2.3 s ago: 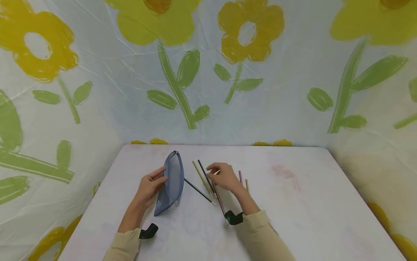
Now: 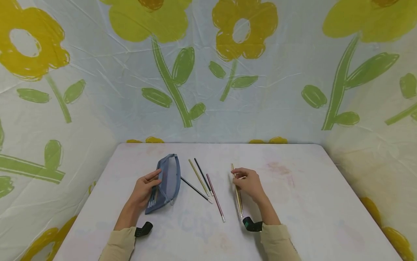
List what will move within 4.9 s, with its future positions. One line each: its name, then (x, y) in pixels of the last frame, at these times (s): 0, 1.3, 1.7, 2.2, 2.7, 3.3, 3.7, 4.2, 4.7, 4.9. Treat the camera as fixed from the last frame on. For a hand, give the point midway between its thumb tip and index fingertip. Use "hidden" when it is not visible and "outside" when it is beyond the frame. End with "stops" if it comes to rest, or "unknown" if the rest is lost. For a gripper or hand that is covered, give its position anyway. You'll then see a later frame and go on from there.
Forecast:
yellow pencil: (237, 190) (181, 175) (178, 178) (175, 182) (173, 180) (169, 180) hidden hidden hidden hidden
right hand: (239, 177) (190, 159) (185, 166) (182, 169) (183, 171) (208, 170) (234, 174) (243, 183) stops

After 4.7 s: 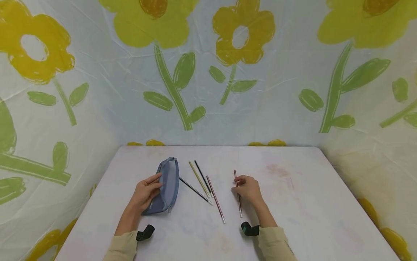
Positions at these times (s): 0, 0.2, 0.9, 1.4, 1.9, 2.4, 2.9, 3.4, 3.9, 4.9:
blue mesh pencil case: (166, 186) (163, 186) (157, 186) (159, 188) (159, 190) (162, 189) (161, 185) (165, 186) stops
red striped pencil: (238, 194) (238, 194) (238, 194) (234, 193) (218, 183) (201, 183) (187, 184) (179, 175) (174, 180) (168, 181)
left hand: (168, 179) (165, 179) (158, 178) (160, 180) (161, 183) (170, 181) (164, 176) (167, 177) stops
right hand: (241, 185) (242, 186) (241, 187) (238, 185) (222, 178) (206, 176) (191, 177) (186, 168) (180, 175) (184, 176)

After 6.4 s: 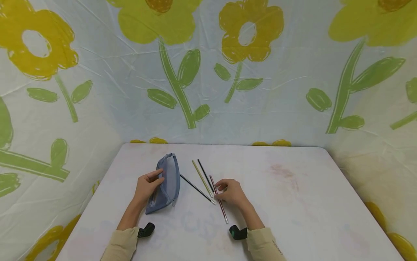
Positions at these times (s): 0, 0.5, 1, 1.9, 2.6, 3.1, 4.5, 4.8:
red striped pencil: (219, 199) (222, 198) (225, 200) (225, 196) (197, 178) (188, 176) (177, 178) (176, 178)
right hand: (222, 192) (226, 195) (226, 194) (224, 188) (198, 170) (192, 170) (182, 179) (182, 180)

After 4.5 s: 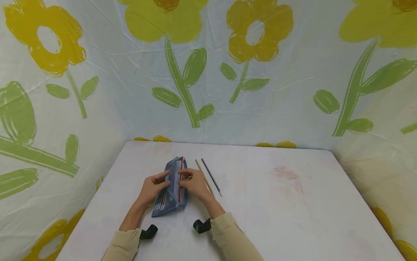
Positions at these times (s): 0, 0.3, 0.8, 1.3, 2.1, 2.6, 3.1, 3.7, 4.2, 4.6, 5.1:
red striped pencil: (181, 180) (181, 180) (179, 182) (178, 182) (179, 183) (180, 181) (190, 172) (183, 183) (179, 179) (179, 177) (178, 176)
right hand: (186, 178) (185, 179) (184, 182) (183, 184) (183, 184) (186, 181) (194, 170) (186, 177) (183, 173) stops

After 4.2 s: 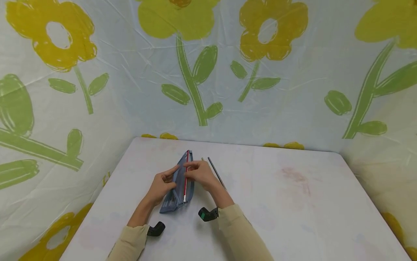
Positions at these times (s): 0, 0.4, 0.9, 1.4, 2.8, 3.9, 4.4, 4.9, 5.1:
dark striped pencil: (217, 174) (217, 174) (217, 174) (217, 174) (217, 174) (217, 174) (228, 177) (232, 181) (231, 178)
right hand: (190, 171) (189, 168) (189, 168) (191, 171) (193, 179) (228, 175) (222, 173) (224, 173) (223, 169)

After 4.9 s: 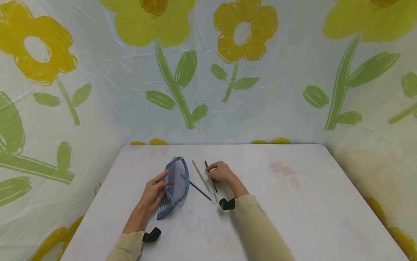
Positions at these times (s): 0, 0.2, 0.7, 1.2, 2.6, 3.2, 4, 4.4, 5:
dark striped pencil: (212, 179) (208, 176) (192, 183) (183, 181) (172, 182) hidden hidden hidden hidden
yellow pencil: (203, 178) (203, 178) (203, 178) (203, 178) (203, 178) (203, 178) (198, 175) (198, 176) (193, 180)
right hand: (213, 174) (211, 170) (195, 175) (187, 173) (183, 174) (205, 171) (204, 175) stops

